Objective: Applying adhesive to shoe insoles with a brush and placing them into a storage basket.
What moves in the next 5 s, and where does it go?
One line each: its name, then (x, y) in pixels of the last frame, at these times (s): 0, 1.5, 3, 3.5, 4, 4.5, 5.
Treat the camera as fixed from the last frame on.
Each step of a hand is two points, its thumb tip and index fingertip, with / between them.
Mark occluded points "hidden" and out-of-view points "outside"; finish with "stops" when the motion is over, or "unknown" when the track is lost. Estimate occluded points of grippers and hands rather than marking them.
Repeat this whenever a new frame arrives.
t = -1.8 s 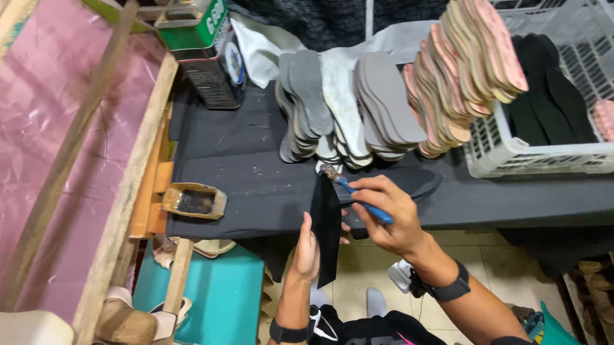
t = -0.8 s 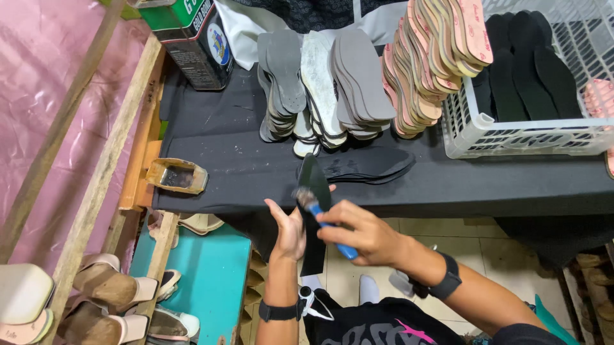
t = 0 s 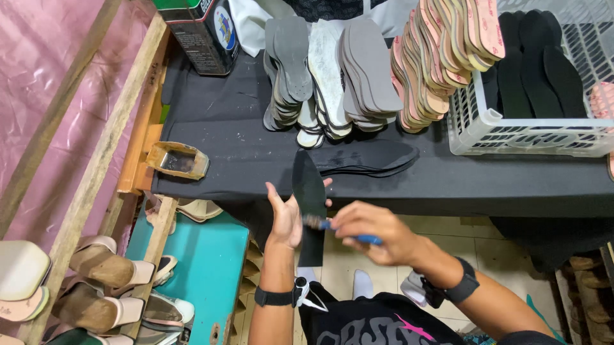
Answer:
blue-handled glue brush: (342, 231) (323, 230) (320, 242) (339, 189) (326, 216) (328, 257) (341, 214)
black pointed insole with square end: (310, 206) (298, 189) (298, 205) (304, 227) (303, 229) (308, 232) (310, 239)
left hand: (264, 183)/(323, 178) (276, 170)/(311, 161) (276, 187)/(312, 174) (282, 208)/(315, 196) (282, 209)/(322, 207) (287, 211)/(320, 202) (288, 219)/(324, 211)
right hand: (347, 248)/(340, 243) (326, 245)/(320, 235) (329, 253)/(319, 241) (337, 193)/(335, 185) (329, 225)/(322, 219) (329, 263)/(323, 255) (343, 222)/(338, 210)

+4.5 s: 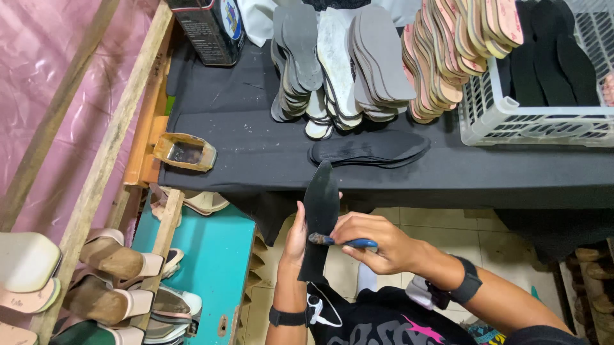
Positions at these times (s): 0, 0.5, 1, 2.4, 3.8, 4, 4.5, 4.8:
blue-handled glue brush: (343, 242) (357, 199) (372, 180) (383, 186) (326, 175) (304, 195) (276, 165) (242, 211)
black pointed insole with square end: (319, 220) (321, 227) (326, 229) (337, 211) (289, 209) (278, 204) (246, 194) (234, 193)
left hand: (297, 200)/(330, 191) (299, 207)/(334, 200) (302, 206)/(338, 200) (315, 191)/(351, 188) (267, 191)/(301, 189) (258, 187)/(287, 184) (224, 176)/(254, 170) (212, 176)/(243, 171)
right hand: (344, 249)/(339, 240) (359, 207)/(355, 195) (370, 192)/(371, 183) (384, 190)/(382, 181) (323, 181)/(318, 174) (304, 204)/(295, 197) (267, 169)/(262, 164) (237, 214)/(229, 209)

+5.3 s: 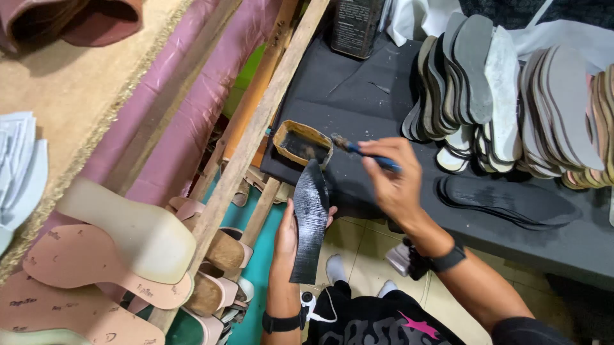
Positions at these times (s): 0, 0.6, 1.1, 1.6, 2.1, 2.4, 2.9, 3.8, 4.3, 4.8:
blue-handled glue brush: (366, 154) (314, 153) (308, 153) stops
black pointed insole with square end: (310, 220) (289, 229) (311, 243) (467, 267) outside outside outside outside outside outside
left hand: (289, 200)/(315, 193) (266, 208)/(290, 198) (291, 219)/(319, 212) (497, 235)/(523, 246) outside outside outside outside outside outside
right hand: (367, 159)/(365, 151) (322, 183)/(301, 163) (371, 198)/(359, 176) (561, 258)/(561, 240) outside outside outside outside outside outside

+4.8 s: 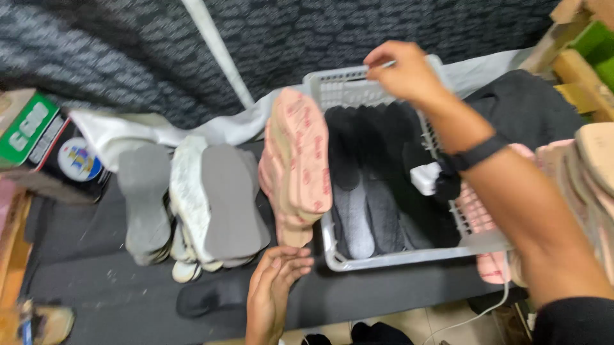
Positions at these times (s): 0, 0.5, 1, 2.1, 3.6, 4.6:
blue-handled glue brush: (26, 324) (26, 324) (26, 324) (26, 324) (15, 328) outside
black insole with rounded heel: (223, 295) (223, 295) (216, 301) (226, 298) outside outside
left hand: (276, 258)/(295, 251) (163, 288)/(180, 282) (168, 316)/(167, 300) (181, 322)/(171, 295) outside outside
right hand: (370, 74)/(370, 63) (307, 230)/(305, 213) (258, 303)/(263, 282) (255, 305)/(270, 283) outside outside

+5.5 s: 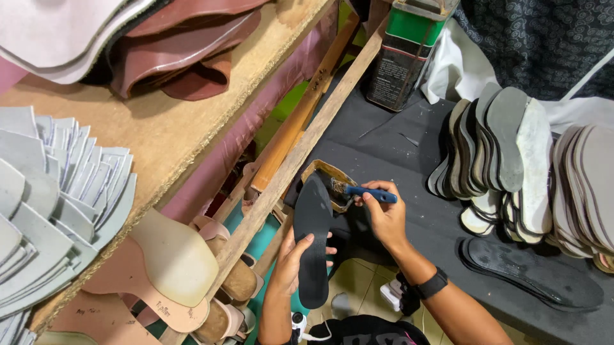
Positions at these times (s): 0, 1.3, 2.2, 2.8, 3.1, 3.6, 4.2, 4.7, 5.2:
blue-handled glue brush: (365, 193) (384, 199) (400, 238) (395, 271) (399, 266) (402, 275) (414, 300) (417, 252) (424, 244)
black insole with rounded heel: (313, 240) (321, 240) (336, 242) (341, 253) (348, 256) (352, 252) (359, 253) (367, 263) (365, 268)
left hand: (311, 235)/(313, 218) (297, 229)/(332, 226) (313, 227)/(349, 238) (320, 237)/(352, 247) (326, 240)/(359, 241) (330, 236)/(362, 234) (339, 233)/(370, 235) (357, 241)/(377, 245) (351, 241)/(378, 250)
right hand: (367, 194)/(369, 188) (385, 204)/(386, 198) (399, 251)/(394, 242) (396, 287)/(388, 279) (401, 285)/(393, 272) (407, 296)/(397, 280) (405, 311)/(406, 304) (407, 264)/(407, 253) (416, 251)/(418, 242)

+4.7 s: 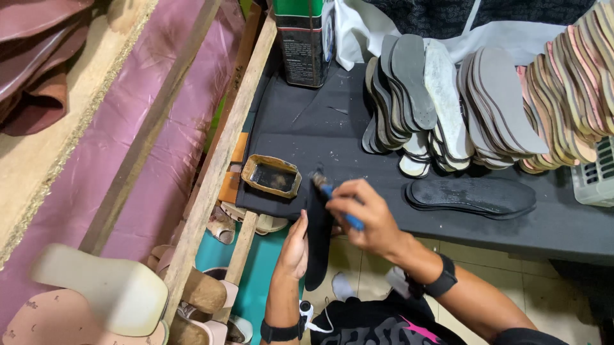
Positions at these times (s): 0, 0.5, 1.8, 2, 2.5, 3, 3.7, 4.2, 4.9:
blue-handled glue brush: (338, 201) (345, 192) (325, 241) (333, 267) (331, 258) (334, 241) (352, 253) (349, 258) (354, 262)
black insole with rounded heel: (318, 228) (317, 233) (313, 230) (308, 228) (305, 199) (312, 190) (304, 182) (294, 180) (297, 187)
left hand: (302, 211)/(324, 209) (296, 213)/(324, 213) (260, 215)/(311, 205) (256, 213)/(311, 200) (280, 176)/(315, 172) (288, 164)/(329, 171) (278, 162)/(312, 156) (266, 166)/(299, 153) (268, 173)/(300, 159)
right hand: (337, 215)/(331, 205) (344, 201)/(341, 192) (335, 263)/(320, 251) (338, 280)/(330, 276) (341, 282)/(322, 267) (342, 264)/(326, 247) (359, 266)/(349, 260) (352, 272)/(344, 264) (354, 273)/(350, 267)

